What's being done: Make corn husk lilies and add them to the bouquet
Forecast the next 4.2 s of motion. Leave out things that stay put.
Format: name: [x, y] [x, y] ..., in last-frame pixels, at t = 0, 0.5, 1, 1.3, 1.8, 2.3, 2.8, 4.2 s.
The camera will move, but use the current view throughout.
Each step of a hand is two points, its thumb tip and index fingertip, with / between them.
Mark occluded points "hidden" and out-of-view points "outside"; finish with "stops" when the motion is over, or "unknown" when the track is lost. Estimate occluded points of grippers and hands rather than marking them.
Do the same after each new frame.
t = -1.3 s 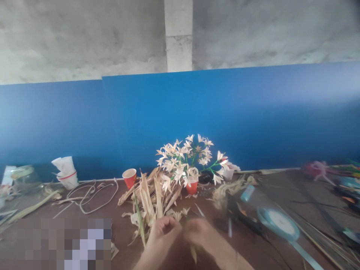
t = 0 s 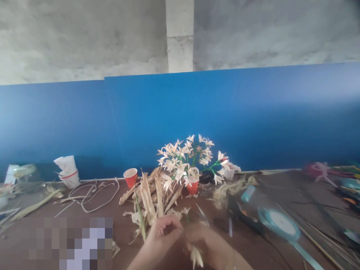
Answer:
corn husk lily sprig with green stem: [195, 253] [197, 252] [199, 252] hidden hidden hidden [201, 257] [185, 239]
left hand: [184, 229]/[182, 234] [182, 226]/[181, 224] [183, 233]/[181, 236] [182, 228]/[181, 232] [180, 224]/[180, 228] [181, 228]/[181, 233] [185, 234]/[180, 241] [172, 221]/[167, 227]
right hand: [186, 237]/[189, 245] [191, 224]/[187, 232] [187, 237]/[190, 253] [188, 231]/[187, 236] [190, 225]/[189, 234] [186, 230]/[187, 237] [189, 241]/[189, 253] [182, 227]/[180, 229]

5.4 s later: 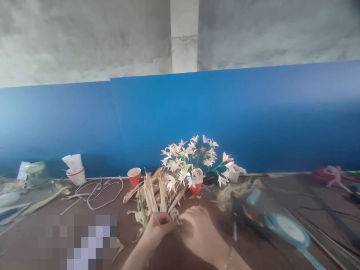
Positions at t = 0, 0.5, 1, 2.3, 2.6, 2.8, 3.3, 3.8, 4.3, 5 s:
left hand: [179, 222]/[171, 230] [178, 224]/[175, 228] [181, 232]/[178, 235] [177, 219]/[173, 227] [179, 217]/[175, 227] [180, 220]/[178, 224] [178, 226]/[174, 229] [182, 223]/[178, 226] [179, 222]/[179, 221] [179, 221]/[175, 227]
right hand: [184, 229]/[180, 228] [185, 226]/[186, 236] unknown

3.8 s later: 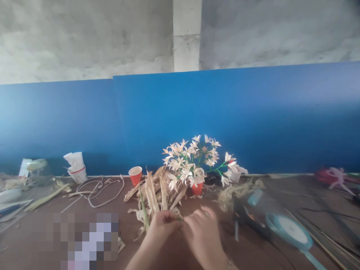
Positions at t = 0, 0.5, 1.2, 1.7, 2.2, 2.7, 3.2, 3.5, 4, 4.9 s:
corn husk lily sprig with green stem: hidden hidden hidden hidden [195, 246] [194, 246] [193, 247] [197, 247] [195, 253] [189, 264]
left hand: [183, 222]/[180, 225] [180, 221]/[180, 221] [180, 220]/[176, 227] [183, 221]/[178, 224] [182, 225]/[179, 226] [182, 221]/[179, 225] [180, 224]/[180, 223] [181, 226]/[180, 228] [180, 222]/[180, 221] [180, 243]/[177, 243]
right hand: [187, 222]/[184, 229] [187, 220]/[184, 227] [185, 226]/[182, 219] [187, 220]/[185, 227] [185, 230]/[183, 235] [187, 223]/[186, 229] [184, 226]/[182, 229] [186, 231]/[184, 235] [186, 222]/[184, 229] [207, 226]/[198, 228]

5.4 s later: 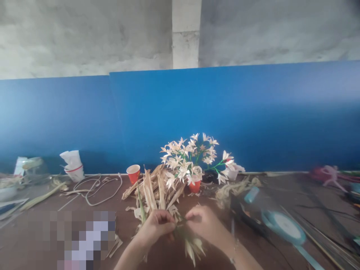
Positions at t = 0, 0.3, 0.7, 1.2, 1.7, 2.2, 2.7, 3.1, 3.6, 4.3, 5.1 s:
corn husk lily sprig with green stem: [190, 241] [189, 242] [190, 245] [191, 247] hidden hidden hidden hidden [195, 247] stops
left hand: [177, 225]/[173, 226] [177, 225]/[174, 227] [178, 226]/[174, 228] [180, 227]/[176, 229] [177, 221]/[176, 225] [178, 224]/[178, 224] [177, 219]/[175, 221] [177, 220]/[177, 220] [178, 224]/[177, 226] [179, 220]/[177, 221] [179, 224]/[176, 225]
right hand: [190, 223]/[185, 223] [186, 232]/[182, 234] [188, 236]/[183, 240] [190, 236]/[185, 242] [182, 227]/[181, 231] [184, 226]/[182, 232] [182, 224]/[179, 222] [184, 221]/[181, 227] [182, 230]/[180, 235] [183, 218]/[180, 224] [185, 232]/[182, 239]

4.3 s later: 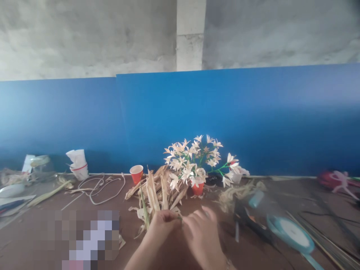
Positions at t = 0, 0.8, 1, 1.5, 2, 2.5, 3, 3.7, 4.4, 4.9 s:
corn husk lily sprig with green stem: [199, 249] [200, 249] [197, 245] [195, 250] [194, 255] [197, 252] [199, 249] [200, 254] [199, 256] [205, 262]
left hand: [183, 222]/[180, 223] [182, 226]/[180, 228] [183, 224]/[179, 227] [181, 219]/[178, 221] [181, 221]/[179, 225] [180, 224]/[180, 225] [184, 229]/[181, 233] [186, 233]/[182, 238] [187, 234]/[182, 239] [185, 231]/[182, 234]
right hand: [187, 220]/[184, 226] [188, 234]/[185, 241] [186, 230]/[182, 230] [186, 224]/[184, 231] [183, 229]/[182, 229] [187, 223]/[185, 230] [203, 216]/[202, 220] [189, 230]/[185, 231] [192, 231]/[187, 236] [191, 230]/[187, 234]

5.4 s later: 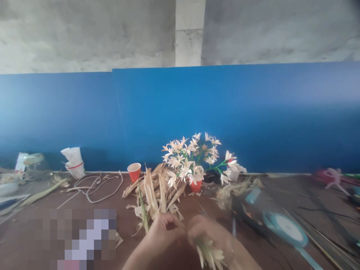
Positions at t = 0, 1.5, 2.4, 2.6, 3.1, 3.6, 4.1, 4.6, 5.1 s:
corn husk lily sprig with green stem: [205, 251] [198, 254] [190, 225] [189, 220] [211, 250] [196, 221] [185, 197] [186, 195] [188, 198]
black hot glue gun: [245, 213] [245, 213] [245, 213] [245, 213] [245, 213] [245, 213] [242, 211] [240, 210] [204, 224]
left hand: [187, 232]/[184, 236] [181, 227]/[177, 230] [181, 214]/[178, 229] [177, 218]/[183, 213] [180, 235]/[185, 236] [180, 222]/[181, 229] [175, 209]/[175, 214] [178, 209]/[175, 214] [177, 214]/[177, 217]
right hand: [186, 233]/[191, 245] [181, 233]/[180, 246] [188, 218]/[187, 225] [193, 220]/[189, 224] [195, 230]/[191, 236] [194, 219]/[184, 212] [231, 201]/[225, 198] [247, 220]/[241, 210] [199, 229]/[201, 232]

